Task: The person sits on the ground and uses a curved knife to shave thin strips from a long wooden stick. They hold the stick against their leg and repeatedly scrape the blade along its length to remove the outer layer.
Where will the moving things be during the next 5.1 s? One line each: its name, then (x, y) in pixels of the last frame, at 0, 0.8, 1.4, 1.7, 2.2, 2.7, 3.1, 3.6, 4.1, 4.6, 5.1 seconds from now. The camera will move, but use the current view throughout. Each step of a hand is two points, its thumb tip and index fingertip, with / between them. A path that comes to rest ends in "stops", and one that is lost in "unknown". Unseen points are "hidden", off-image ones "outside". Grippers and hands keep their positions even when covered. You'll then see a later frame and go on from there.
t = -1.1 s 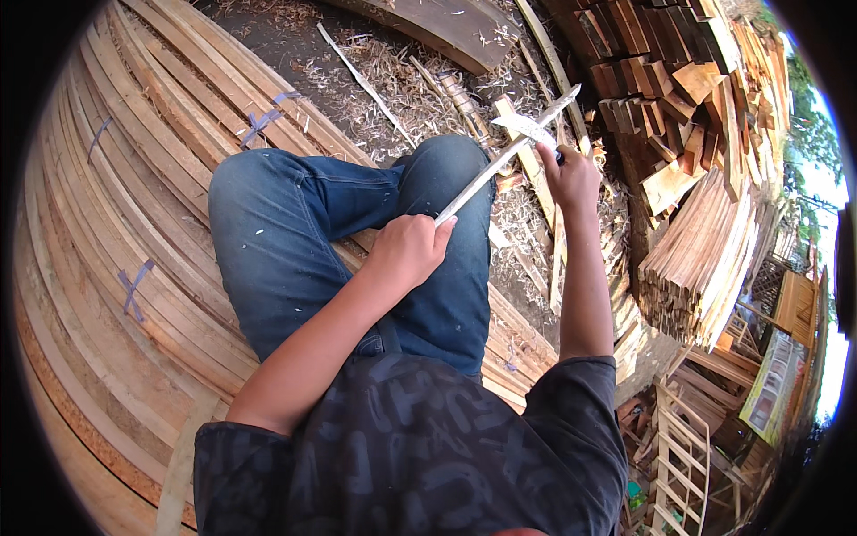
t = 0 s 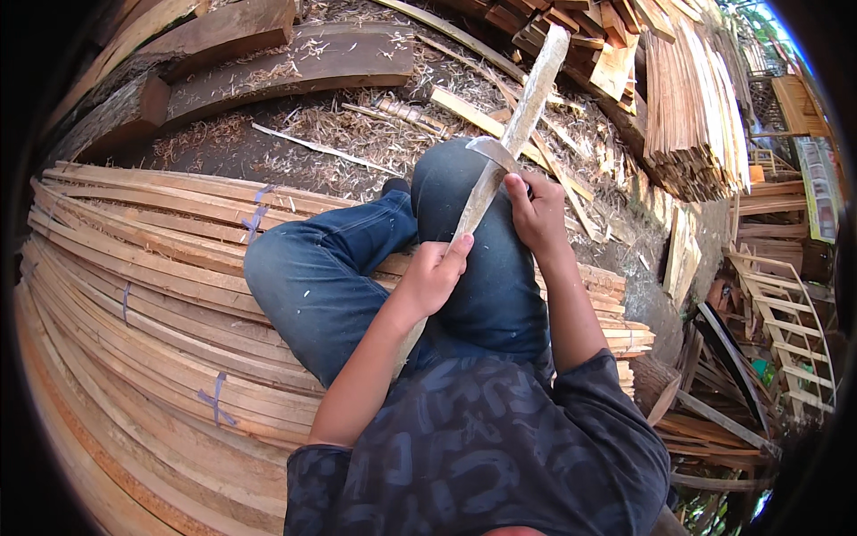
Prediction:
long pale wooden stick: (482, 194) (419, 178) (408, 179) (406, 179) (416, 178) (409, 178) (410, 178) (414, 177) (425, 182) stops
curved knife with dark handle: (502, 157) (511, 60) (443, 85) (471, 65) (478, 53) (440, 92) (477, 70) (503, 48) (466, 166) (477, 113) (455, 140)
left hand: (464, 231)/(443, 271) (410, 218)/(407, 255) (406, 219)/(401, 256) (398, 222)/(398, 258) (412, 220)/(408, 256) (410, 221)/(408, 256) (408, 221)/(407, 255) (411, 225)/(407, 255) (424, 229)/(414, 254) stops
right hand: (501, 178)/(510, 192) (510, 72)/(519, 105) (463, 106)/(469, 108) (478, 90)/(486, 98) (481, 74)/(489, 76) (468, 104)/(473, 105) (486, 92)/(489, 97) (501, 69)/(507, 76) (489, 175)/(491, 173) (502, 128)/(507, 129) (486, 147)/(491, 148)

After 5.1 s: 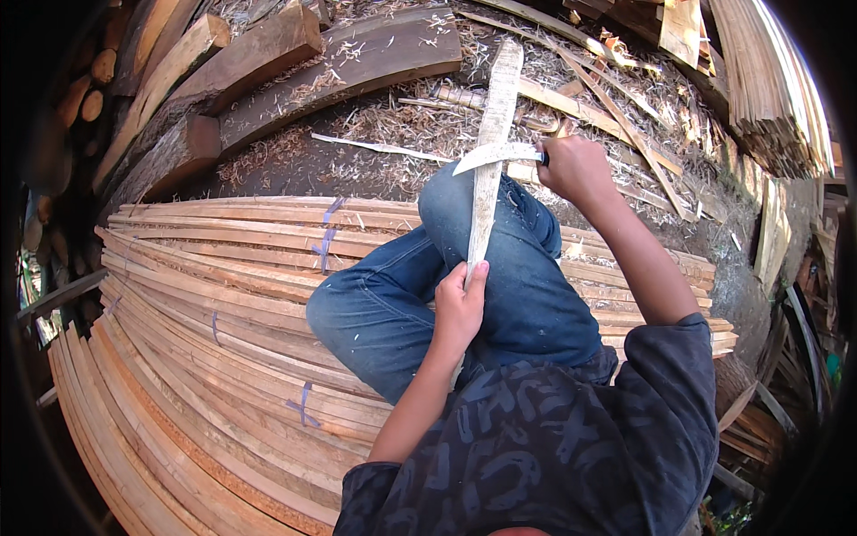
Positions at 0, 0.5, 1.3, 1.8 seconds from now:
curved knife with dark handle: (510, 151) (532, 88) (514, 99) (494, 140)
right hand: (547, 158)/(553, 156) (560, 108)/(568, 110) (545, 122)/(549, 121) (537, 132)/(542, 131)

